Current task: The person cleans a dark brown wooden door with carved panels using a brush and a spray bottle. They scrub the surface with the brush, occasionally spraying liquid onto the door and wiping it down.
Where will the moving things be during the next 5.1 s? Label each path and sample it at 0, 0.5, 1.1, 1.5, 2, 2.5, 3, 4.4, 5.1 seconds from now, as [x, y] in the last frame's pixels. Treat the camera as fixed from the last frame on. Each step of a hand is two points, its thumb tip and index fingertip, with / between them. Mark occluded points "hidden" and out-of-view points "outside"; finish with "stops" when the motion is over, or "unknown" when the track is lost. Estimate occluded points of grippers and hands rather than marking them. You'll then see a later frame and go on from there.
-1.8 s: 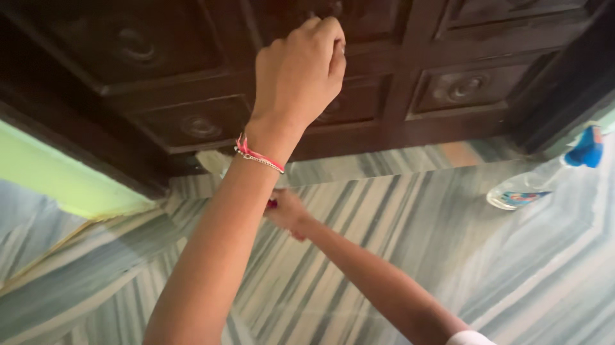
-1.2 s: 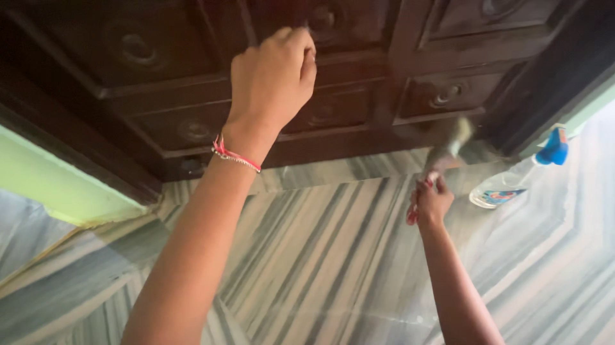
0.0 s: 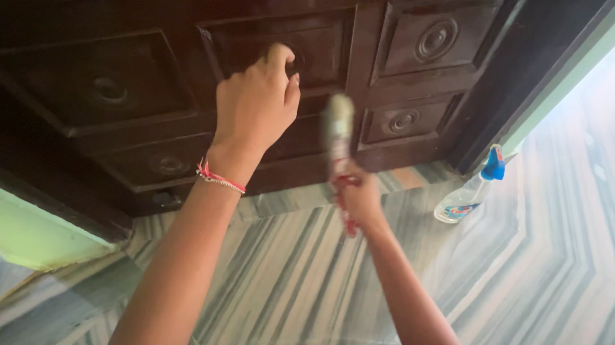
wide paintbrush with red handle: [339, 147] [358, 131] [318, 138] [378, 135] [318, 149] [370, 120] [461, 119] [436, 126] [410, 145]
left hand: [293, 75]/[284, 59] [289, 68]/[278, 46] [278, 62]/[267, 40] [296, 64]/[285, 45] [330, 59]/[318, 42] [383, 58]/[353, 51] [424, 35]/[393, 27] [348, 64]/[334, 47] [375, 55]/[359, 38]
right hand: [341, 182]/[336, 168] [357, 165]/[349, 158] [315, 179]/[317, 174] [363, 167]/[369, 152] [328, 177]/[324, 155] [356, 155]/[368, 133] [453, 145]/[450, 141] [426, 144]/[415, 150] [414, 164]/[409, 159]

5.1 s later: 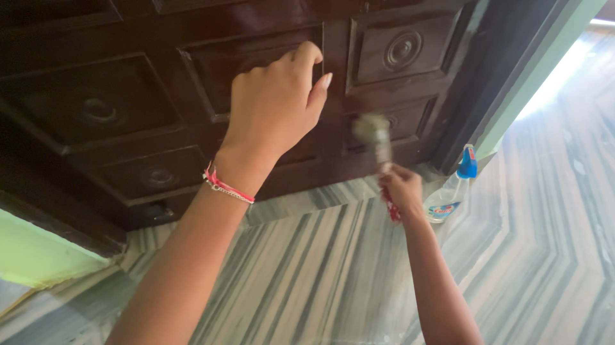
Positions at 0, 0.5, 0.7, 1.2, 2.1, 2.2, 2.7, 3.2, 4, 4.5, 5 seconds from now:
wide paintbrush with red handle: [381, 153] [347, 159] [362, 164] [408, 146] [353, 171] [396, 153] [295, 169] [398, 92] [341, 90] [544, 23] [381, 19]
left hand: [326, 77]/[310, 62] [348, 76]/[332, 65] [348, 73]/[332, 61] [330, 80]/[315, 65] [338, 74]/[322, 62] [336, 72]/[319, 59] [334, 17]/[316, 1] outside outside outside [263, 29]/[241, 15]
right hand: [386, 171]/[381, 167] [347, 193]/[350, 186] [369, 196]/[368, 169] [402, 174]/[414, 150] [365, 191]/[358, 188] [391, 166]/[386, 170] [320, 197]/[308, 191] [422, 106]/[412, 103] [356, 80]/[343, 85] [556, 25]/[545, 30] [369, 56]/[362, 49]

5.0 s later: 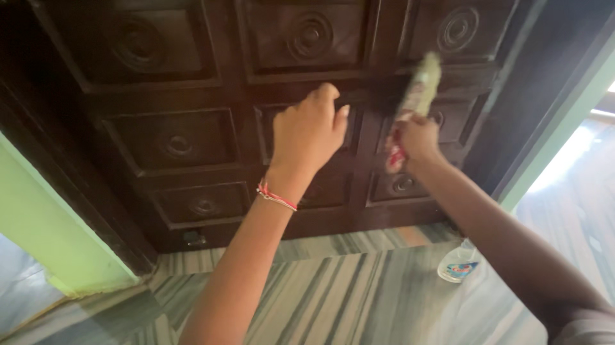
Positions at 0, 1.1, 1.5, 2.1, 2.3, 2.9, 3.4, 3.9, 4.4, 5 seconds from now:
wide paintbrush with red handle: [414, 100] [321, 106] [299, 112] [275, 96] [247, 90] [213, 84] [98, 134] [259, 143] [282, 179] [221, 152]
left hand: [344, 108]/[330, 99] [245, 109]/[239, 109] [240, 102]/[233, 101] [273, 129]/[271, 165] [266, 110]/[280, 110] [246, 110]/[252, 115] [173, 140]/[169, 147] [283, 184]/[265, 173] [268, 214]/[259, 193] [224, 179]/[214, 175]
right hand: [404, 124]/[398, 118] [336, 126]/[331, 110] [312, 155]/[304, 115] [298, 145]/[307, 112] [278, 147]/[287, 110] [256, 164]/[250, 157] [263, 173]/[274, 144] [284, 155]/[284, 146] [309, 136]/[308, 132] [297, 148]/[298, 145]

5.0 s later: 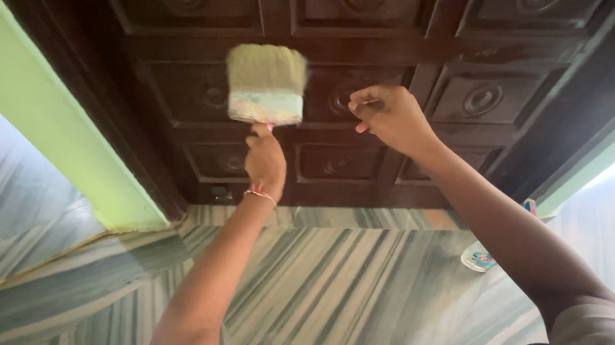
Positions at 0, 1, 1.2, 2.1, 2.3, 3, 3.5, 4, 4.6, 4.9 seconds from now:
wide paintbrush with red handle: [266, 105] [344, 55] [356, 49] [423, 81] [451, 31] [488, 78] [456, 161] [577, 33] [542, 97] [508, 125]
left hand: [266, 135]/[256, 129] [363, 110]/[349, 86] [375, 106]/[362, 82] [371, 95]/[363, 78] [383, 79]/[378, 59] [398, 103]/[402, 94] [404, 114]/[396, 104] [371, 149]/[360, 142] [387, 152]/[376, 145] [383, 154]/[373, 147]
right hand: [353, 107]/[353, 105] [361, 133]/[355, 145] [372, 127]/[368, 119] [436, 147]/[442, 87] [484, 114]/[478, 53] [507, 145]/[507, 91] [492, 209]/[471, 166] [595, 108]/[591, 62] [593, 143]/[563, 107] [555, 170]/[534, 131]

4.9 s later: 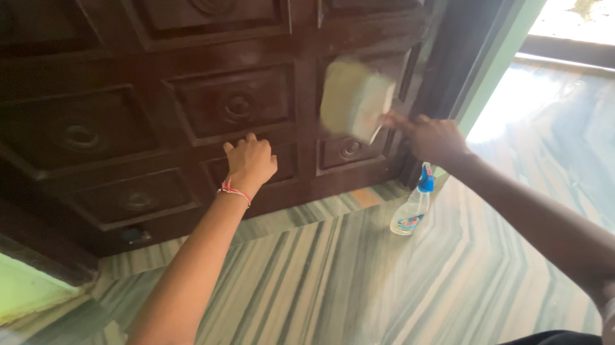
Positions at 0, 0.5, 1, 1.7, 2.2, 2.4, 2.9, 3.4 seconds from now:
wide paintbrush with red handle: [371, 107] [417, 93] [456, 82] [478, 13] [296, 123] [313, 109] [361, 107] [197, 141]
left hand: [273, 158]/[263, 153] [283, 156]/[273, 149] [278, 158]/[269, 152] [275, 155]/[264, 148] [271, 157]/[262, 150] [272, 154]/[261, 145] [265, 162]/[253, 153] [218, 202]/[211, 193]
right hand: [415, 139]/[391, 109] [459, 117]/[464, 116] [474, 109]/[499, 124] [438, 69]/[439, 74] [323, 176]/[324, 168] [336, 161]/[334, 153] [362, 153]/[362, 155] [215, 199]/[221, 196]

